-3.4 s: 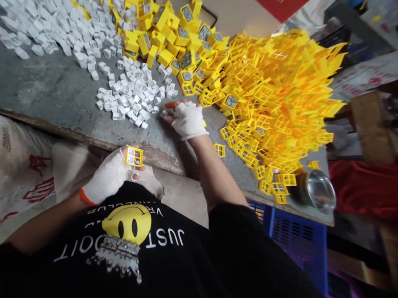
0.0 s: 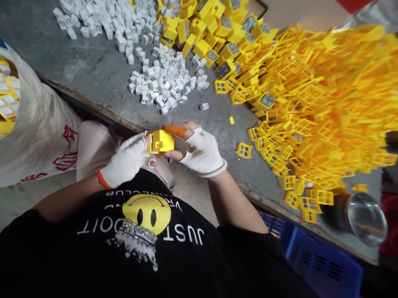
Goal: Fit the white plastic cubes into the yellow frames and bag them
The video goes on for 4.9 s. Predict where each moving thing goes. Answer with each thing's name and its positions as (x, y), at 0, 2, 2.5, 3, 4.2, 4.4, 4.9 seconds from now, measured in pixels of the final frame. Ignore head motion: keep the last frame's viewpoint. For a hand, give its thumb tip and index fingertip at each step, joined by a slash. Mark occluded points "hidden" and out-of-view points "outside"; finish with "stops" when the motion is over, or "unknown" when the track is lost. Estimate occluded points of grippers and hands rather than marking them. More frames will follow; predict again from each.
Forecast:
yellow four-slot frame: hidden hidden hidden hidden (154, 130) (151, 130) (155, 139)
white plastic cube: (204, 107) (204, 107) (204, 107) (204, 107) (147, 140) (144, 138) (149, 148)
white plastic cube: hidden hidden hidden hidden hidden (183, 99) (155, 136)
right hand: (164, 156)/(159, 130) (59, 195)/(45, 174) (242, 107)/(240, 103) unknown

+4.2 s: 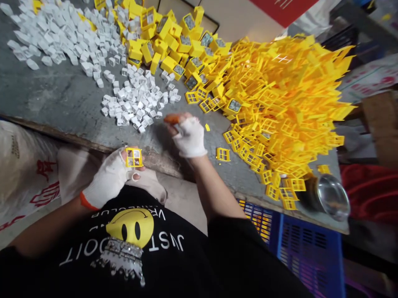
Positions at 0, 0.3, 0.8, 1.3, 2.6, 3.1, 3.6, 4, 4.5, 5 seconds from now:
yellow four-slot frame: (134, 157) (130, 157) (136, 167) (130, 158) (125, 155) (125, 160) (128, 155) (132, 157) (131, 167) (130, 175)
yellow box-shaped housing: hidden hidden hidden hidden hidden hidden hidden (171, 134) (146, 160) (141, 173)
white plastic cube: (131, 161) (127, 160) (134, 170) (129, 162) (125, 159) (125, 159) (125, 160) (129, 159) hidden hidden
white plastic cube: hidden (159, 117) (135, 163) (128, 154) (121, 153) (123, 152) (124, 152) (128, 154) hidden hidden
white plastic cube: hidden hidden hidden hidden (151, 127) (142, 141) (132, 158) (135, 160) hidden hidden
left hand: (130, 151)/(134, 153) (126, 147)/(132, 150) (133, 160)/(134, 159) (124, 148)/(133, 153) (118, 149)/(123, 147) (124, 152)/(129, 150) (127, 150)/(125, 148) (131, 156)/(131, 149) (125, 163)/(132, 156) (130, 168)/(134, 163)
right hand: (159, 130)/(155, 127) (161, 118)/(160, 117) (128, 160)/(135, 164) (156, 120)/(154, 117) (150, 133)/(150, 130) (134, 166)/(130, 159) unknown

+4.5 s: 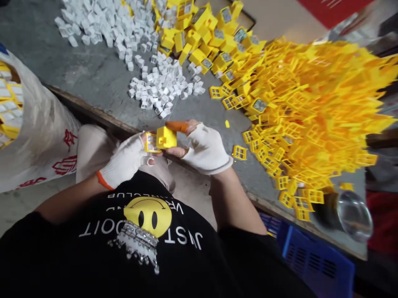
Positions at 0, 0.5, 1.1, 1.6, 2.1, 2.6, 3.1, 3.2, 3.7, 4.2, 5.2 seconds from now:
yellow four-slot frame: (151, 142) (150, 148) (152, 151) (153, 156) (146, 151) (151, 158) (145, 151) (147, 152) (151, 147) (152, 150) (155, 160)
yellow box-shaped housing: (166, 138) (161, 147) (163, 151) (164, 157) (152, 152) (160, 159) (150, 152) (156, 154) (153, 154) (154, 158) (157, 169)
left hand: (147, 136)/(152, 134) (153, 139)/(154, 139) (156, 142)/(160, 140) (157, 147)/(161, 143) (156, 160)/(155, 140) (155, 156)/(161, 144) (157, 161)/(156, 140) (154, 161)/(155, 140) (151, 164)/(153, 142) (155, 168)/(149, 145) (156, 179)/(158, 156)
right hand: (162, 147)/(164, 123) (160, 161)/(155, 139) (164, 167)/(159, 141) (165, 170)/(162, 143) (154, 165)/(155, 149) (159, 173)/(158, 148) (150, 172)/(152, 148) (152, 170)/(154, 144) (161, 164)/(153, 142) (161, 168)/(153, 143) (163, 181)/(155, 153)

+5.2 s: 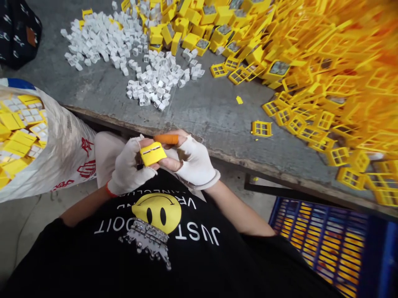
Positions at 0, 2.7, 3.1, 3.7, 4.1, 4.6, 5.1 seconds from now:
yellow four-slot frame: (262, 129) (268, 120) (189, 131) (137, 131) (144, 130) (145, 138) (138, 131)
white plastic cube: hidden hidden hidden (164, 110) (165, 115) (144, 136) (136, 131)
white plastic cube: hidden hidden hidden hidden (159, 105) (159, 105) (156, 125)
right hand: (156, 164)/(151, 142) (237, 119)/(244, 110) (181, 140)/(187, 118) (170, 108)/(168, 108) (165, 118)/(165, 117) (151, 133)/(149, 132) (150, 127)/(155, 123)

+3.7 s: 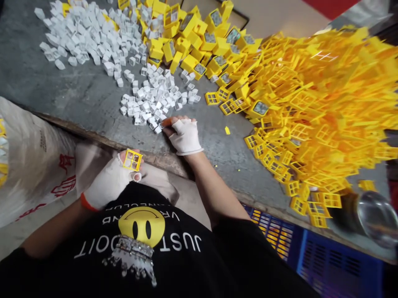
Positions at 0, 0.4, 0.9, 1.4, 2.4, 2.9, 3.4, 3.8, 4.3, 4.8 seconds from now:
yellow four-slot frame: (132, 160) (141, 160) (142, 170) (134, 160) (136, 164) (129, 158) (137, 164) (133, 160) (136, 164) (142, 152)
white plastic cube: (158, 129) (162, 140) (139, 166) (130, 158) (132, 161) (126, 155) (134, 161) (129, 157) (133, 153) (136, 149)
white plastic cube: hidden (158, 132) (158, 132) (152, 151) (132, 169) (126, 163) (136, 169) (131, 164) (135, 160) (140, 156)
white plastic cube: hidden hidden hidden hidden hidden (156, 128) (139, 162) (135, 156) (139, 152) (143, 148)
white plastic cube: hidden hidden hidden hidden hidden hidden (159, 133) (159, 131) (141, 167) (148, 154)
left hand: (129, 152)/(137, 153) (137, 156)/(141, 151) (137, 163)/(142, 161) (127, 155)/(133, 151) (131, 158)/(136, 155) (121, 150)/(129, 151) (133, 158)/(137, 156) (128, 154)/(132, 154) (133, 165)/(134, 154) (141, 148)/(137, 144)
right hand: (164, 129)/(162, 127) (163, 145)/(161, 141) (149, 165)/(144, 160) (145, 152)/(150, 146) (151, 157)/(148, 154) (152, 140)/(152, 139) (141, 173)/(138, 168) (162, 134)/(158, 129) (143, 172)/(146, 165) (159, 150)/(152, 145)

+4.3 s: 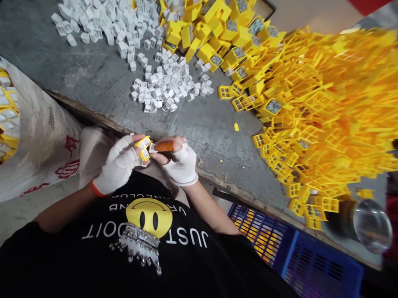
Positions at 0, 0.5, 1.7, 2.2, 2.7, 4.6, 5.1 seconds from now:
yellow four-slot frame: (144, 148) (150, 137) (156, 148) (161, 151) (156, 154) hidden hidden
yellow box-shaped housing: (216, 62) (216, 62) (208, 130) (202, 136) (169, 155) hidden hidden
yellow four-slot frame: (225, 92) (225, 92) (225, 92) (225, 92) (225, 92) (227, 83) (170, 136)
white plastic cube: (142, 137) (146, 133) (153, 144) (158, 146) hidden hidden hidden
white plastic cube: (145, 144) (150, 139) (155, 152) (158, 156) hidden hidden hidden
white plastic cube: (148, 136) (153, 132) (160, 144) (165, 148) hidden hidden hidden
white plastic cube: (152, 149) (160, 137) (164, 153) (167, 158) hidden hidden hidden
left hand: (143, 148)/(143, 139) (152, 131)/(146, 129) (158, 141)/(154, 139) (159, 143)/(161, 139) (158, 146)/(161, 144) unknown
right hand: (151, 156)/(154, 150) (167, 138)/(160, 133) (211, 129)/(216, 139) (190, 148)/(192, 127) (165, 172)/(163, 142) (219, 90)/(217, 86) (171, 142)/(168, 140)

